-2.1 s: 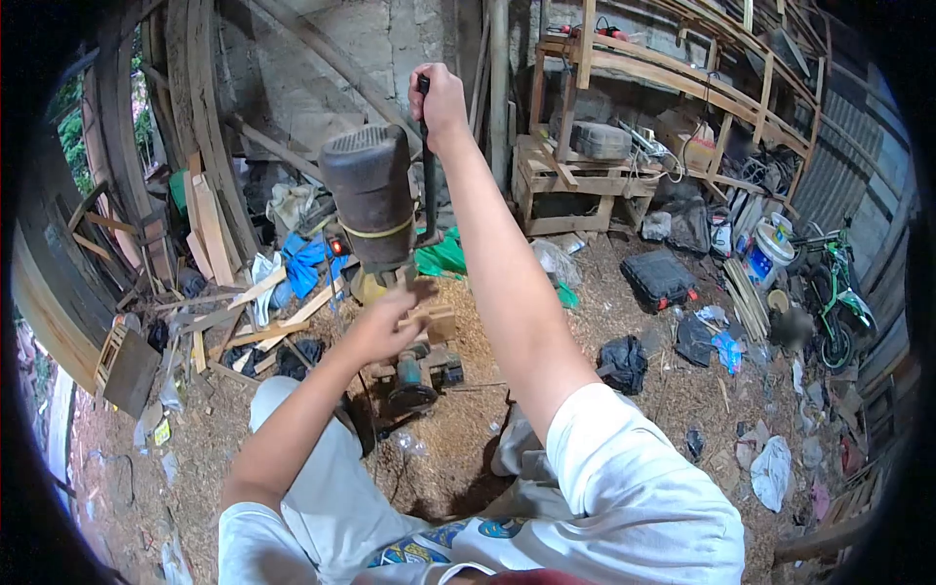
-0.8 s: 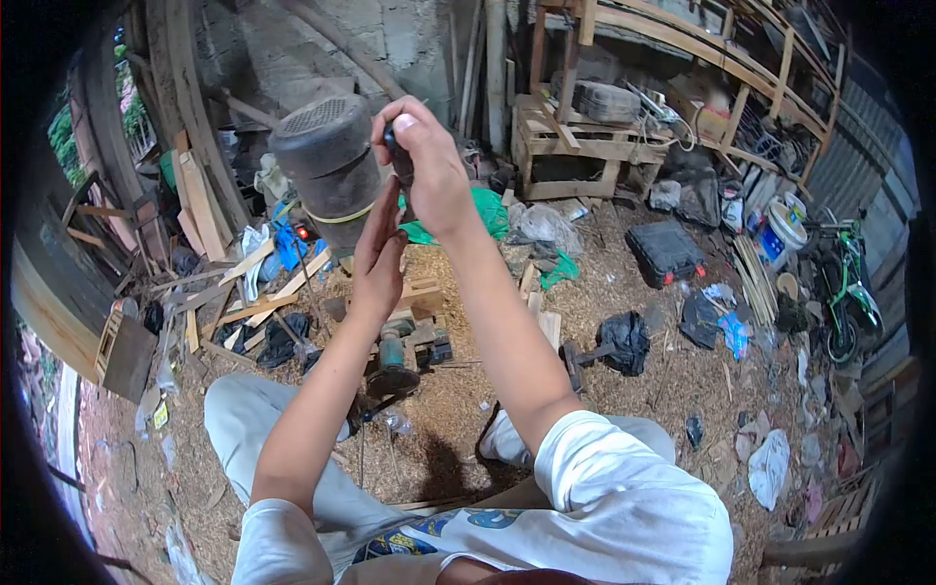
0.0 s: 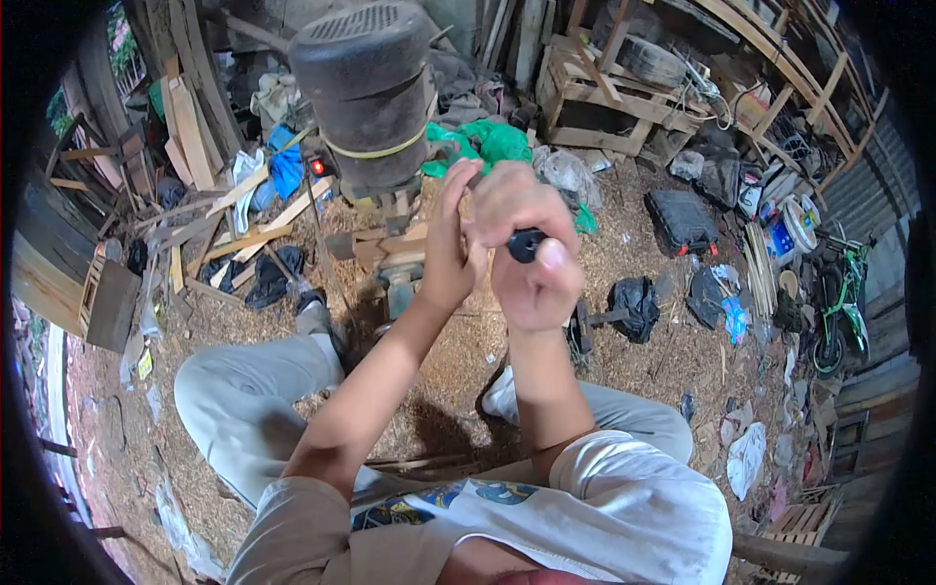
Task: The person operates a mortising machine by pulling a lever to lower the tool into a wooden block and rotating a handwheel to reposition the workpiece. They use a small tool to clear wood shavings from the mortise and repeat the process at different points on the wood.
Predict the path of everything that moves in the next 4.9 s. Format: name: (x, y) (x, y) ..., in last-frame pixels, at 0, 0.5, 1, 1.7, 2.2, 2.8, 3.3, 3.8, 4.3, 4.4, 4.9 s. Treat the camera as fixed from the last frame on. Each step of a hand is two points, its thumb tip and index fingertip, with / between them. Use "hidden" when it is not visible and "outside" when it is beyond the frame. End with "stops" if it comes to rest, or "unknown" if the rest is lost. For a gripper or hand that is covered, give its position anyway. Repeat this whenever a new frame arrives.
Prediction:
green machine lever with black grip: (515, 238) (460, 196) (426, 187) (445, 223) (463, 285) (460, 298) (465, 268) (450, 21) (465, 35) (462, 1) (453, 68)
left hand: (480, 223)/(475, 170) (454, 238)/(465, 172) (440, 208)/(457, 174) (440, 218)/(455, 215) (443, 265)/(452, 269) (445, 292)/(453, 287) (436, 273)/(452, 261) (389, 295)/(412, 295) (375, 332)/(404, 316) (369, 329)/(398, 306) (344, 304)/(361, 287)
right hand: (552, 250)/(493, 237) (618, 164)/(509, 252) (332, 200)/(439, 287) (403, 357)/(466, 345) (432, 394)/(471, 387) (432, 375)/(460, 373) (418, 357)/(474, 369) (484, 21)/outside (445, 122)/(451, 78) (450, 95)/(446, 60) (470, 98)/(462, 97)

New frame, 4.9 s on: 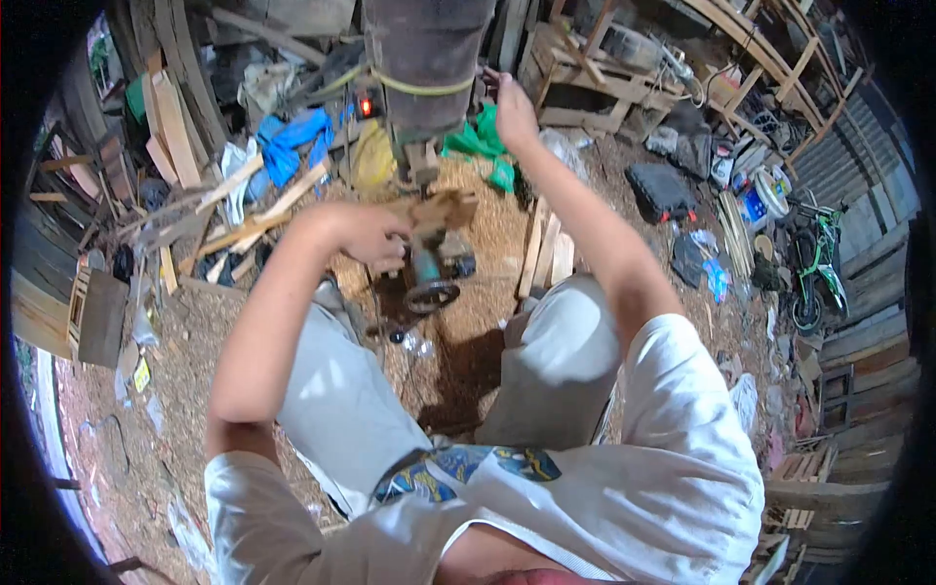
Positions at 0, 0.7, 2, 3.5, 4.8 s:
green machine lever with black grip: (484, 51) hidden hidden outside (517, 7)
left hand: (403, 259)/(411, 245) (346, 266)/(350, 255) (339, 281)/(351, 258) (462, 179)/(496, 150) (447, 161)/(452, 148)
right hand: (502, 77)/(488, 77) (430, 345)/(430, 333) (380, 345)/(390, 331) outside outside

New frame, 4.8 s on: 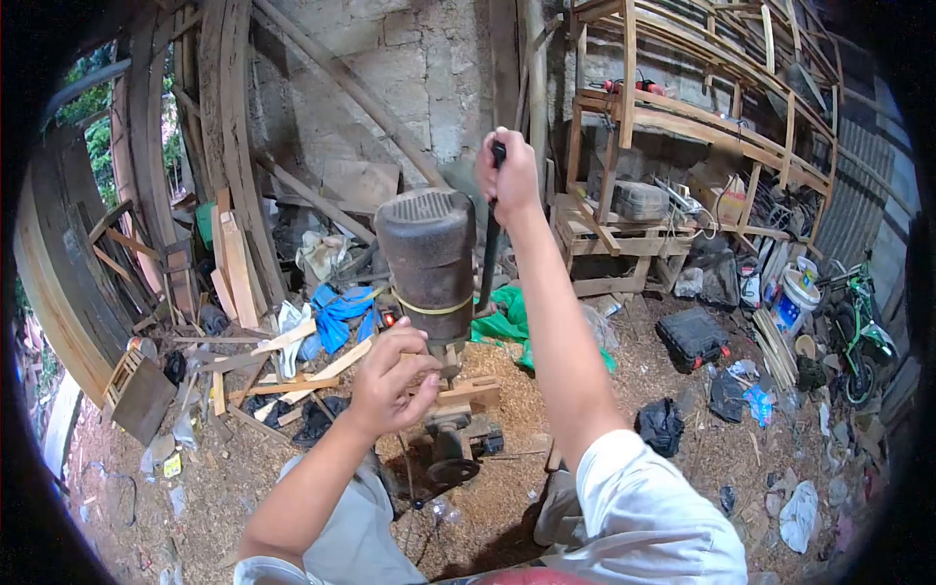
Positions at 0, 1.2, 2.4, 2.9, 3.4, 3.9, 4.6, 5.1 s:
green machine lever with black grip: (491, 227) (524, 317) (492, 373) (484, 379) (484, 391) (498, 421) (503, 402) (491, 257)
left hand: (434, 377)/(436, 368) (459, 367)/(455, 359) (418, 431)/(412, 433) (363, 459)/(365, 459) (351, 463)/(352, 464) (363, 473)/(364, 472) (417, 479)/(422, 474) (465, 490)/(469, 483)
right hand: (498, 125)/(487, 154) (554, 342)/(535, 352) (509, 368)/(526, 446) (458, 445)/(474, 435) (468, 461)/(462, 428) (473, 481)/(465, 447) (472, 471)/(497, 465) (507, 251)/(513, 209)

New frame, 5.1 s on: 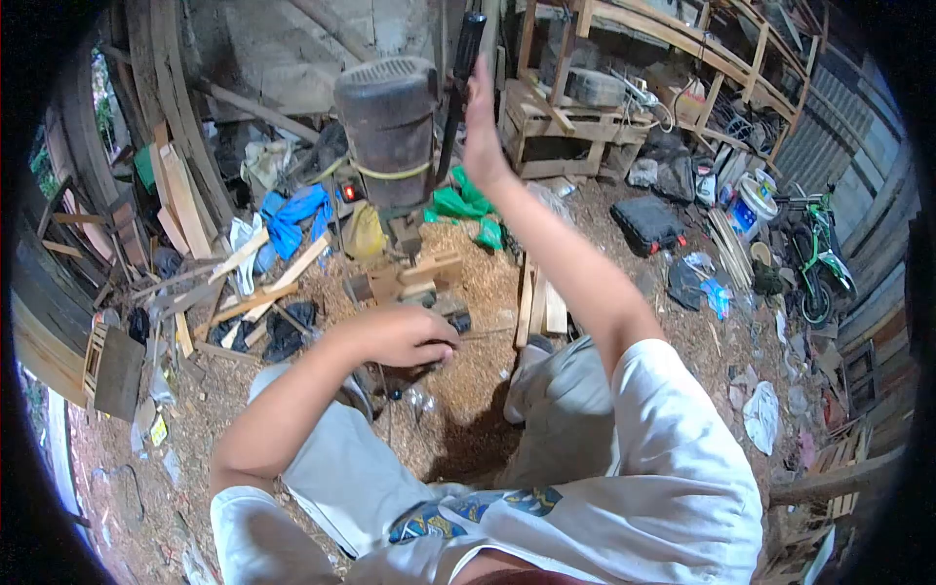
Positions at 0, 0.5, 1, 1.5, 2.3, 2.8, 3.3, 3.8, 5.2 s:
green machine lever with black grip: (455, 110) (444, 88) (447, 109) (447, 109) (447, 109) (447, 109) (447, 109) (427, 36) (487, 58)
left hand: (448, 356)/(450, 350) (436, 369)/(440, 358) (400, 365)/(403, 349) (345, 381)/(352, 363) (330, 391)/(338, 369) (362, 364)/(378, 332) (419, 315)/(442, 274) (412, 260)/(423, 244) (423, 245)/(426, 239)
right hand: (473, 99)/(477, 64) (453, 130)/(444, 110) (481, 154)/(465, 146) (415, 389)/(418, 380) (385, 395)/(392, 390) (446, 384)/(436, 379) (465, 129)/(464, 137) (451, 14)/(418, 31) (489, 17)/(474, 48)

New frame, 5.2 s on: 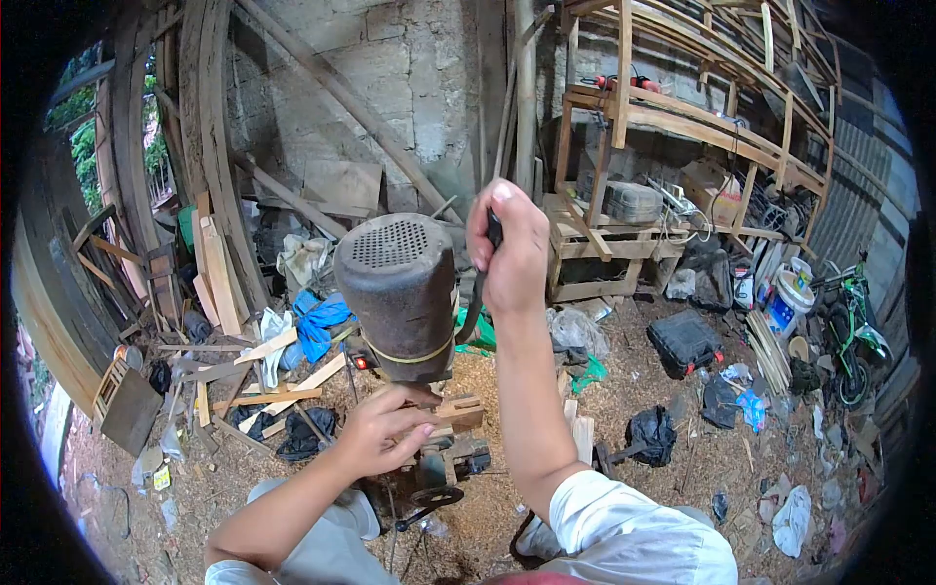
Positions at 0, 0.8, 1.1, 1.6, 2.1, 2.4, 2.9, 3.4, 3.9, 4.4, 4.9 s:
green machine lever with black grip: (478, 290) (480, 364) (492, 398) (454, 419) (439, 416) (464, 439) (480, 451) (464, 316) (462, 213) hidden hidden
left hand: (427, 431)/(432, 424) (427, 451)/(442, 417) (422, 474)/(438, 453) (401, 505)/(411, 494) (357, 517)/(376, 502) (346, 522)/(367, 504) (367, 519)/(381, 502) (412, 532)/(426, 505) (412, 526)/(425, 499) (379, 517)/(387, 488) (354, 521)/(367, 494)
right hand: (499, 185)/(481, 227) (537, 434)/(510, 432) (533, 483)/(519, 476) (500, 411)/(511, 490) (440, 491)/(446, 472) (458, 513)/(449, 481) (462, 520)/(495, 513) (538, 254)/(494, 221) (472, 290)/(464, 260) (506, 357)/(496, 341) (411, 524)/(414, 514)

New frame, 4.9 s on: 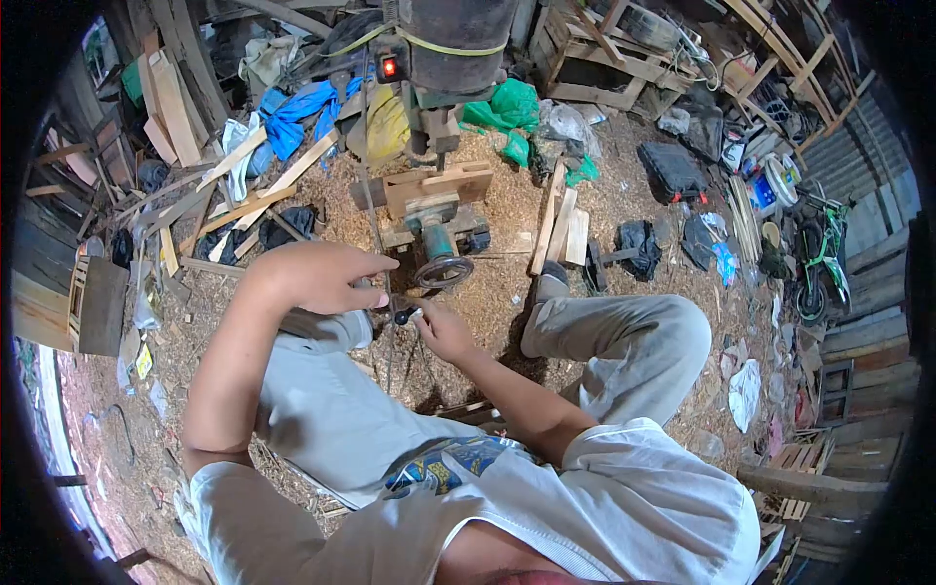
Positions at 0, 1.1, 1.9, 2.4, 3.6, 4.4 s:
green machine lever with black grip: hidden hidden outside outside (621, 75) (618, 116)
left hand: (382, 302)/(388, 267) (356, 309)/(373, 270) (483, 237)/(502, 211) (492, 219)/(497, 194) (521, 140)/(537, 89) (547, 140)/(557, 88)
right hand: (421, 313)/(422, 301) (427, 313)/(419, 307) outside outside outside (678, 106)/(631, 113)

